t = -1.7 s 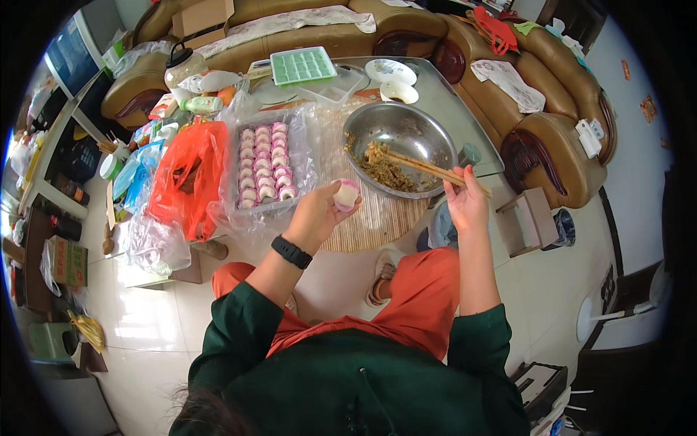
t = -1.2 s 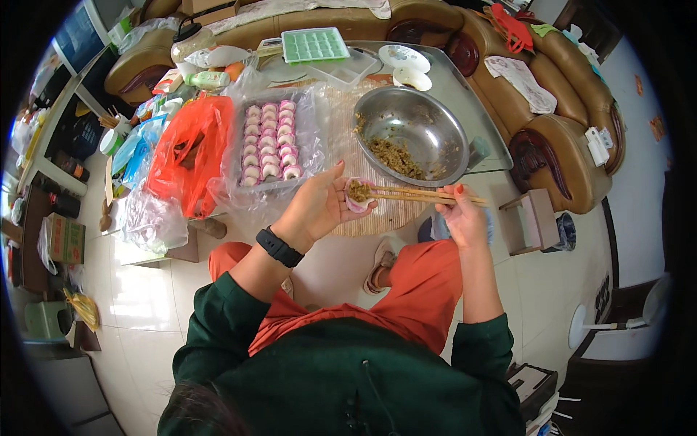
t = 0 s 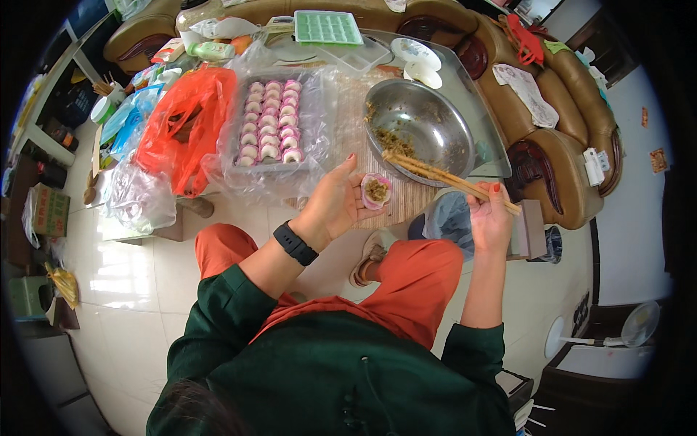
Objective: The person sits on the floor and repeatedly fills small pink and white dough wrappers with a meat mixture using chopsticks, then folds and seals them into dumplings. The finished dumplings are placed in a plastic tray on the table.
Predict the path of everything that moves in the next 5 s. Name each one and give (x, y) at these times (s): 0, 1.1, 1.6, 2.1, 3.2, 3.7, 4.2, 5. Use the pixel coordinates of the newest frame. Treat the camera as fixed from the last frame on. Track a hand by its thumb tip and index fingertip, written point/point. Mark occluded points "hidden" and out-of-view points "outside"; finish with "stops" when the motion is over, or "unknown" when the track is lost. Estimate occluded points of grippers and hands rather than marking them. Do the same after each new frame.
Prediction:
pair of wooden chopsticks: (450, 181) (439, 205) (444, 197) (439, 203) (459, 171) hidden hidden hidden
pink and white dumpling wrapper: (376, 191) (371, 196) (370, 197) (372, 194) (349, 168) (359, 162) (365, 168) (374, 176)
left hand: (351, 155)/(383, 178) (346, 160)/(381, 184) (353, 171)/(378, 184) (374, 209)/(383, 180) (353, 167)/(360, 162) (362, 162)/(366, 152) (369, 167)/(370, 155) (373, 182)/(375, 164)
right hand: (498, 186)/(488, 185) (484, 192)/(472, 195) (493, 192)/(480, 195) (490, 199)/(477, 203) (472, 174)/(466, 173) (409, 178)/(414, 160) (387, 180)/(389, 170) (400, 182)/(403, 170)

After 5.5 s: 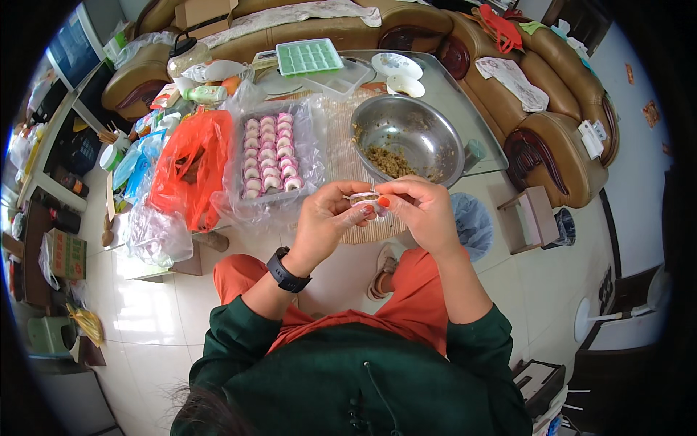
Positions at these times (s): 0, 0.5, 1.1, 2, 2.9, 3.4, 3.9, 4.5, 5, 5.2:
pink and white dumpling wrapper: (364, 199) (363, 208) (359, 214) (379, 218) (377, 231) (367, 221) (364, 223) (360, 214) (355, 206) (356, 207)
left hand: (365, 206)/(365, 187) (361, 216)/(362, 189) (361, 225)/(360, 191) (370, 220)/(368, 211) (365, 222)/(367, 212) (369, 226)/(370, 218) (363, 226)/(365, 221) (357, 217)/(356, 208) (350, 212)/(348, 202) (351, 213)/(349, 203)
right hand: (387, 197)/(385, 193) (383, 208)/(378, 196) (379, 217)/(375, 206) (388, 210)/(386, 207) (383, 221)/(382, 217) (380, 211)/(375, 210) (377, 213)/(372, 214) (376, 212)/(374, 218) (379, 215)/(374, 220) (375, 218)/(372, 219)

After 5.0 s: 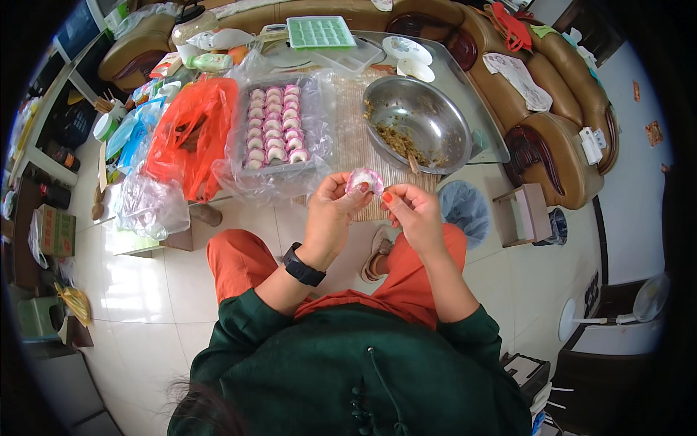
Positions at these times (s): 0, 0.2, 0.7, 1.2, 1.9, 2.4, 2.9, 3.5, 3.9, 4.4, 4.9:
pink and white dumpling wrapper: (365, 181) (366, 182) (371, 187) (371, 192) (370, 199) (370, 202) (368, 206) (364, 210) (362, 219) (358, 233) (353, 250)
left hand: (360, 187)/(358, 177) (361, 188)/(359, 177) (367, 194)/(362, 183) (368, 198)/(364, 185) (366, 201)/(364, 187) (362, 202)/(362, 190) (358, 203)/(359, 193) (354, 207)/(358, 199) (350, 213)/(355, 206) (349, 225)/(351, 219) (347, 240)/(347, 232)
right hand: (389, 192)/(383, 197) (385, 195)/(381, 195) (387, 195)/(385, 193) (392, 194)/(385, 187) (387, 196)/(384, 187) (383, 197)/(381, 192) (380, 197)/(377, 195) (374, 204)/(371, 197) (373, 207)/(368, 203) (369, 218)/(363, 216) (360, 233)/(354, 233)

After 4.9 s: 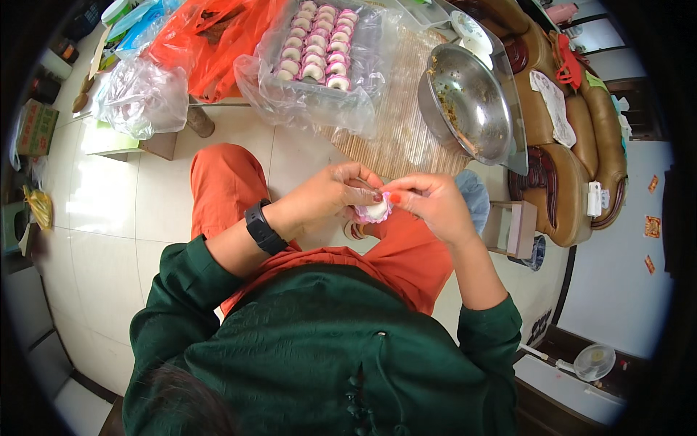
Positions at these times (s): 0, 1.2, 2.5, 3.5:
pink and white dumpling wrapper: (374, 208) (372, 168) (353, 83) (342, 94)
left hand: (376, 196)/(377, 186) (360, 166)/(370, 156) (306, 106)/(308, 92) (262, 128)/(268, 129)
right hand: (395, 193)/(386, 191) (374, 179)/(377, 162) (349, 88)/(348, 78) (382, 98)/(389, 100)

